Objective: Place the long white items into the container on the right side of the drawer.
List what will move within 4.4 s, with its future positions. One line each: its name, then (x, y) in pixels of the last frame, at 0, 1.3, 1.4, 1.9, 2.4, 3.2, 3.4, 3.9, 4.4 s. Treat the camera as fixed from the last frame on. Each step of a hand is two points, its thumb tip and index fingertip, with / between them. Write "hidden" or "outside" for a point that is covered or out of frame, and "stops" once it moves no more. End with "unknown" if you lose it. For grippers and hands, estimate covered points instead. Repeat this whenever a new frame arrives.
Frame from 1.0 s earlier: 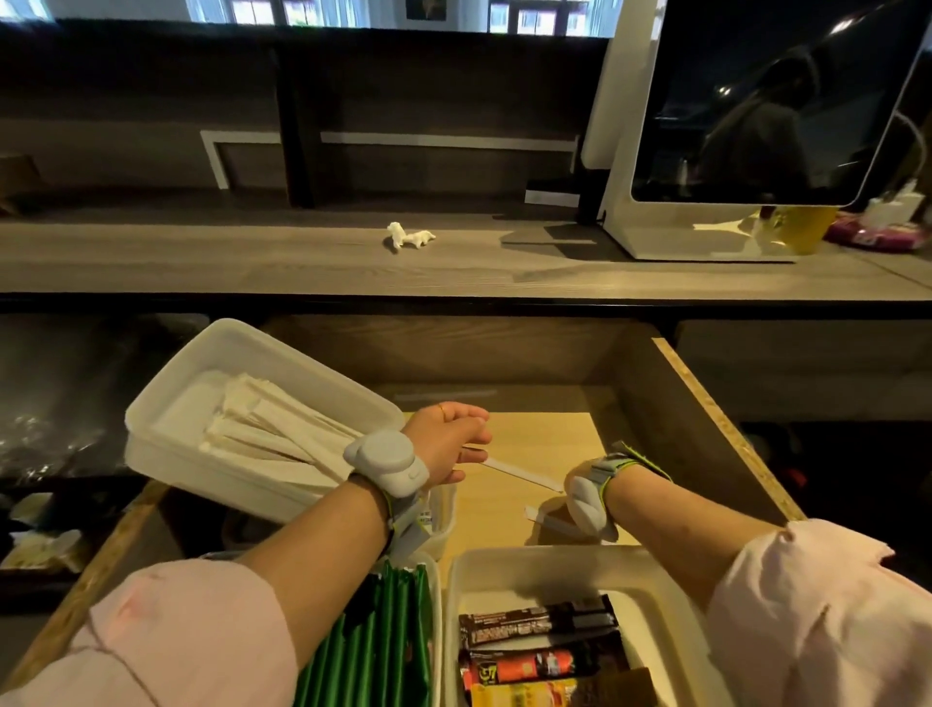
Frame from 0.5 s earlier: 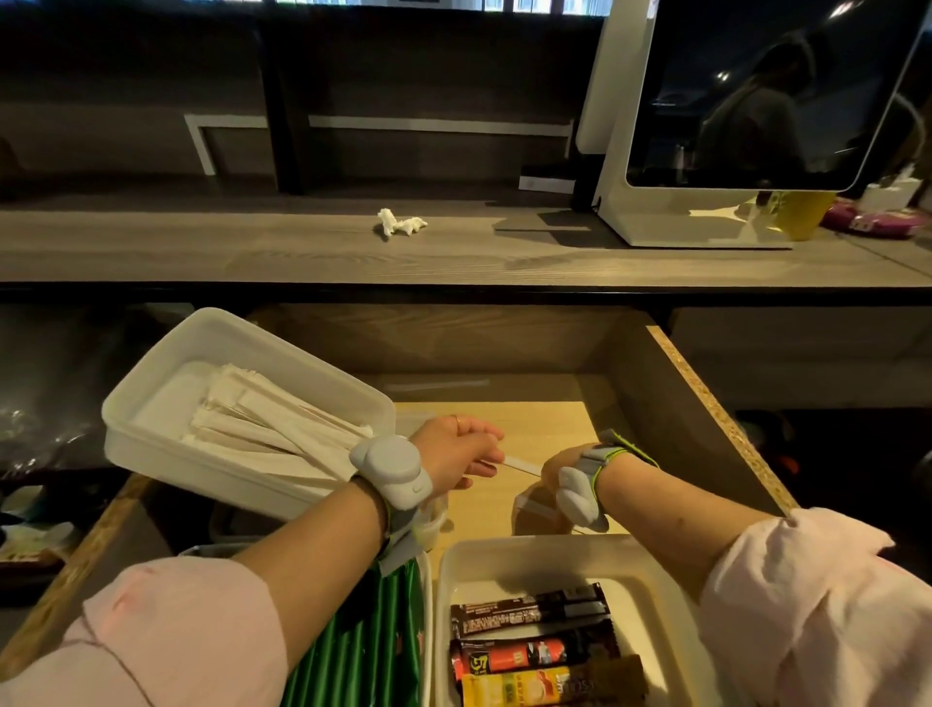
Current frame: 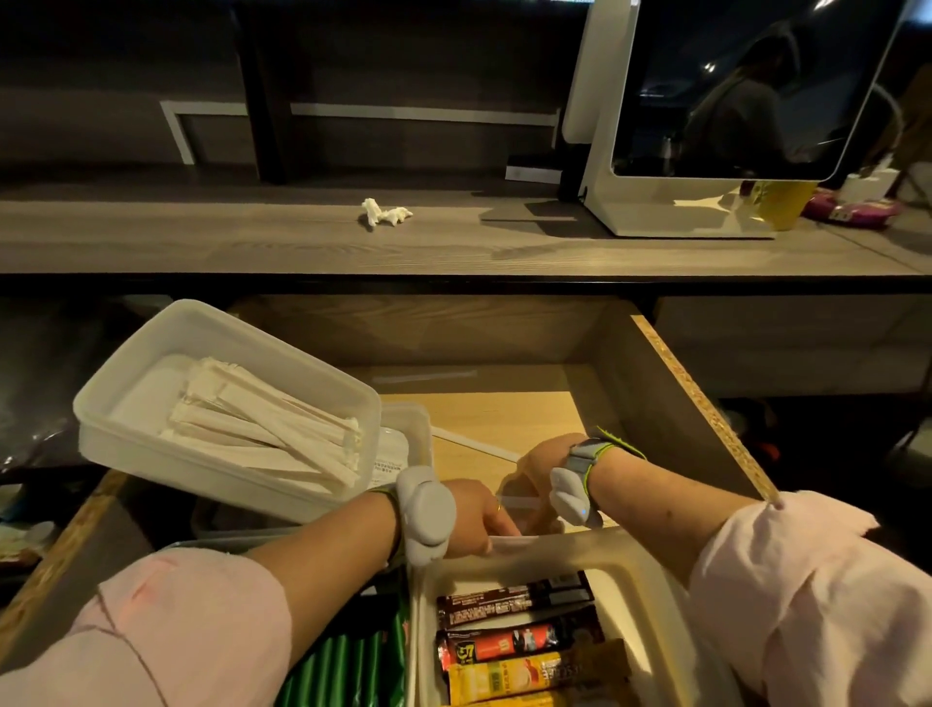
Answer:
bunch of long white paper-wrapped sticks: (502, 466) (479, 429) (464, 422) (421, 419) (408, 415) (380, 397) (315, 351) (215, 395) hidden
translucent white plastic tub of wrapped sticks: (229, 413) (229, 413) (229, 413) (229, 413) (229, 413) (229, 413) (229, 413) (229, 413) (259, 388)
left hand: (488, 536)/(515, 531) (422, 358)/(449, 358) (390, 348)/(422, 346) (423, 391)/(438, 391) (401, 395)/(405, 385) (390, 367)/(392, 348) (337, 336)/(341, 318) (164, 265)/(179, 224) (154, 326)/(163, 296)
right hand: (556, 494)/(555, 486) (455, 423)/(448, 437) (457, 412)/(452, 431) (427, 353)/(410, 372) (449, 405)/(449, 390) (420, 424)/(409, 422) (360, 378)/(352, 379) (277, 426)/(283, 423) (394, 391)/(404, 412)

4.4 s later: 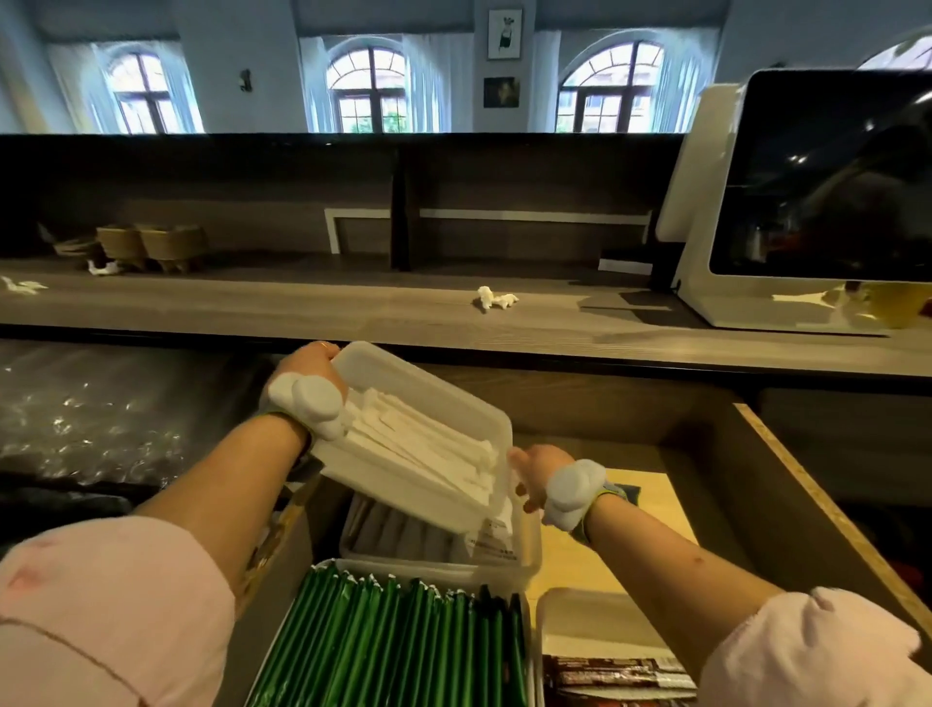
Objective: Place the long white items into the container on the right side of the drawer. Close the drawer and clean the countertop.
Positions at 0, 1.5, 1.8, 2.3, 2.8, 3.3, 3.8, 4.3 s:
translucent white plastic tub of wrapped sticks: (415, 437) (671, 611) (671, 611) (671, 611) (671, 611) hidden hidden hidden
wooden drawer: (532, 561) (532, 561) (539, 603) (539, 556) (550, 472) (546, 406) (555, 381) hidden
left hand: (342, 383)/(345, 361) (583, 595)/(582, 634) (565, 690)/outside (563, 628)/(539, 640) (523, 453)/(506, 380) (517, 374)/(516, 339) (493, 365)/(513, 356) (494, 314)/(498, 313)
right hand: (507, 452)/(511, 473) (578, 695)/(583, 694) outside (555, 706)/(542, 626) (543, 464)/(566, 366) (538, 365)/(553, 348) (555, 397)/(556, 377) (521, 304)/(524, 311)

